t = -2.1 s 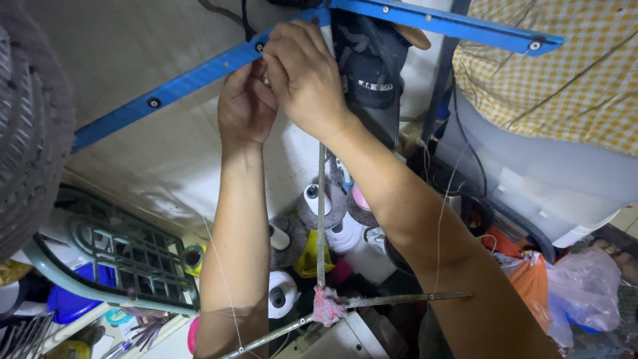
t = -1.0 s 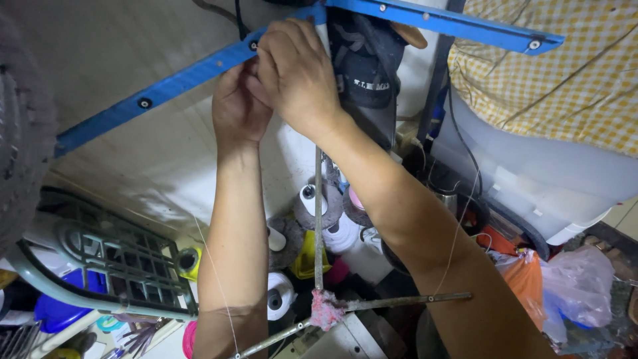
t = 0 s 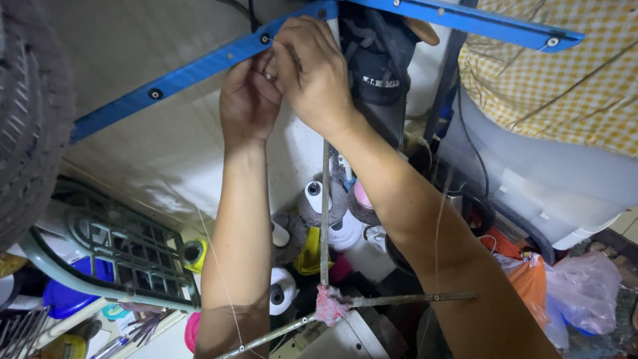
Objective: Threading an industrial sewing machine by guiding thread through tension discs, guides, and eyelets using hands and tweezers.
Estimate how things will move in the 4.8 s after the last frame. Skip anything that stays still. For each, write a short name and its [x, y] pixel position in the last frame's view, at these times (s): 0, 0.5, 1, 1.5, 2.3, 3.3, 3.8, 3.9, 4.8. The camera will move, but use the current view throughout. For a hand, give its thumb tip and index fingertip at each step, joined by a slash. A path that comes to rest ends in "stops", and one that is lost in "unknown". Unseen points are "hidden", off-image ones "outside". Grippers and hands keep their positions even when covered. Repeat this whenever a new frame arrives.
thin white thread strand: hidden hidden hidden [268, 42] [276, 91] [269, 44] [269, 57] [270, 63] [271, 50]
left hand: [250, 52]/[266, 43] [249, 52]/[262, 39] [251, 50]/[266, 43] [267, 53]/[264, 67] [269, 90]/[274, 96] [260, 45]/[265, 44] [262, 58]/[261, 73] [263, 68]/[266, 86] [291, 96]/[295, 99]
right hand: [282, 41]/[279, 47] [279, 44]/[277, 51] [274, 43]/[275, 49] [273, 46]/[273, 46] [268, 68]/[273, 69] [271, 51]/[281, 66] [272, 64]/[278, 75] [272, 67]/[277, 80] [270, 55]/[275, 44]

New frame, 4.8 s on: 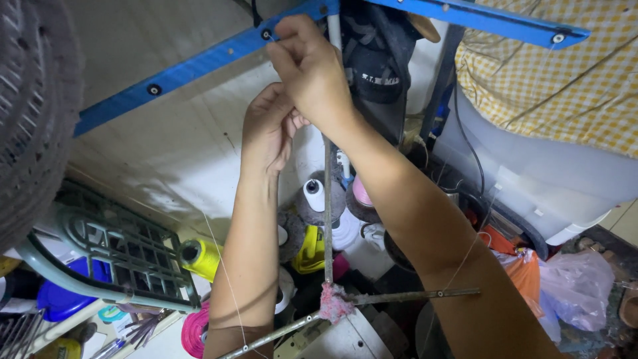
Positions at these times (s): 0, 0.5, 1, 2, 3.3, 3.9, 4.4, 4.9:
thin white thread strand: [274, 42] [275, 42] [268, 37] hidden [303, 147] [300, 132] [296, 111] [297, 80]
left hand: [293, 89]/[297, 93] [292, 86]/[295, 94] [267, 70]/[280, 70] [259, 34]/[260, 35] [303, 161]/[305, 164] [288, 131]/[292, 122] [270, 114]/[273, 130] [277, 84]/[288, 68]
right hand: [273, 47]/[278, 36] [275, 49]/[276, 42] [280, 41]/[279, 47] [267, 44]/[276, 40] [280, 102]/[273, 114] [313, 151]/[302, 163] [326, 109]/[321, 121] [313, 82]/[308, 88]

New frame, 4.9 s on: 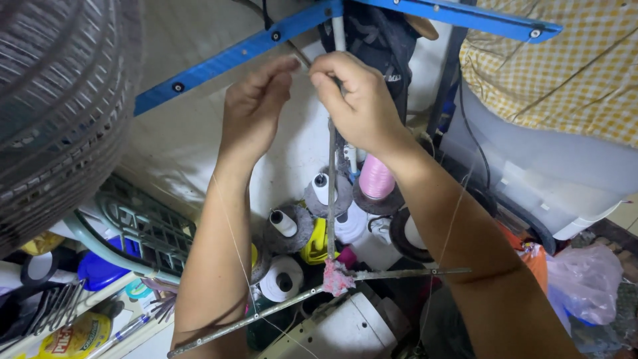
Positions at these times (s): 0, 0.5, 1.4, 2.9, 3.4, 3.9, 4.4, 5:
thin white thread strand: [304, 73] [304, 71] [306, 69] hidden [302, 105] [310, 71] hidden hidden
left hand: [287, 77]/[296, 63] [299, 85]/[310, 80] [299, 76]/[306, 72] [313, 169]/[314, 159] [276, 113]/[283, 92] [290, 83]/[295, 94] [305, 81]/[312, 73] [301, 87]/[308, 82]
right hand: [318, 75]/[313, 79] [313, 61]/[303, 63] [313, 60]/[313, 64] [288, 91]/[290, 92] [310, 122]/[305, 122] [329, 69]/[323, 73] [318, 72]/[314, 73] [308, 71]/[302, 74]

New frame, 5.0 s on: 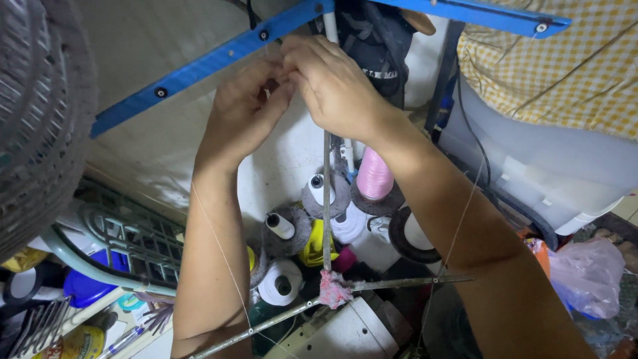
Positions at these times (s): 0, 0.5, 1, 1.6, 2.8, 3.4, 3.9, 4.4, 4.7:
thin white thread strand: hidden hidden [289, 70] [285, 84] [292, 99] [296, 135] hidden hidden hidden
left hand: [289, 87]/[296, 81] [281, 77]/[288, 87] [281, 77]/[290, 78] [278, 77]/[284, 91] [255, 56]/[264, 79] [278, 67]/[277, 85] [317, 186]/[322, 191] [335, 243]/[337, 250] [309, 202]/[312, 212]
right hand: [296, 70]/[290, 73] [291, 66]/[287, 68] [292, 75]/[297, 76] [291, 84]/[292, 76] [329, 159]/[327, 164] [315, 172]/[316, 171] [414, 223]/[413, 210] outside outside

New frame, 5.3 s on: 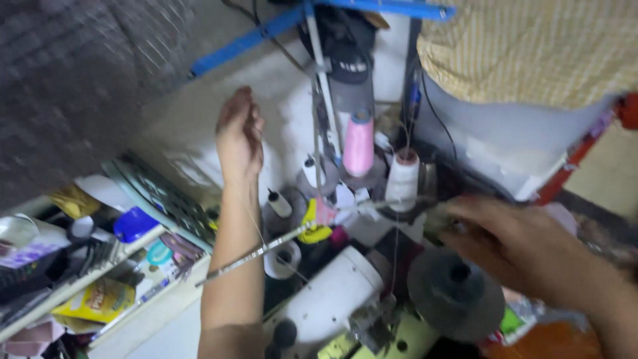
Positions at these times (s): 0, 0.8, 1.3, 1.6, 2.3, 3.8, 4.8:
small dark metal thread snips: [439, 221] [264, 96] [284, 77] [344, 116] hidden hidden outside
left hand: [248, 105]/[245, 94] [249, 108]/[247, 108] [299, 145]/[305, 144] [275, 190]/[277, 175] [313, 358]/[350, 342] outside [231, 242]/[224, 249]
right hand: [449, 249]/[442, 219] [282, 97]/[282, 100] [273, 88]/[287, 80] [321, 128]/[348, 154] outside outside outside

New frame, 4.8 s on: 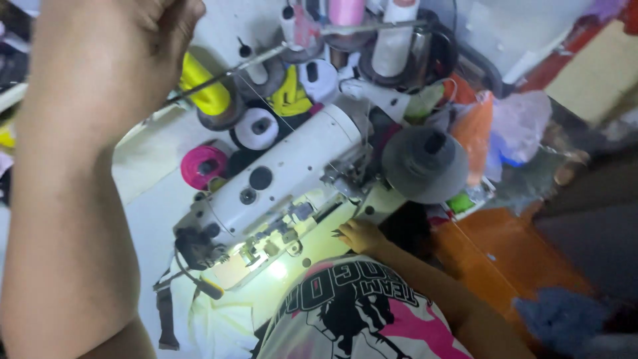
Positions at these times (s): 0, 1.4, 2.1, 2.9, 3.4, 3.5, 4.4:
thin white thread strand: hidden [285, 62] [282, 20] [284, 22] [282, 21] [283, 22] [289, 34]
small dark metal thread snips: [345, 235] [352, 218] stops
left hand: [184, 8]/[177, 15] [283, 59]/[282, 77] [275, 18]/[270, 37] [277, 21]/[277, 42] [274, 16]/[274, 36] [274, 16]/[277, 38] [282, 28]/[281, 48]
right hand: [341, 239]/[340, 232] [290, 63]/[283, 61] [315, 77]/[307, 56] [313, 84]/[309, 51] [312, 82]/[309, 51] [312, 82]/[309, 51] [303, 76]/[294, 60]

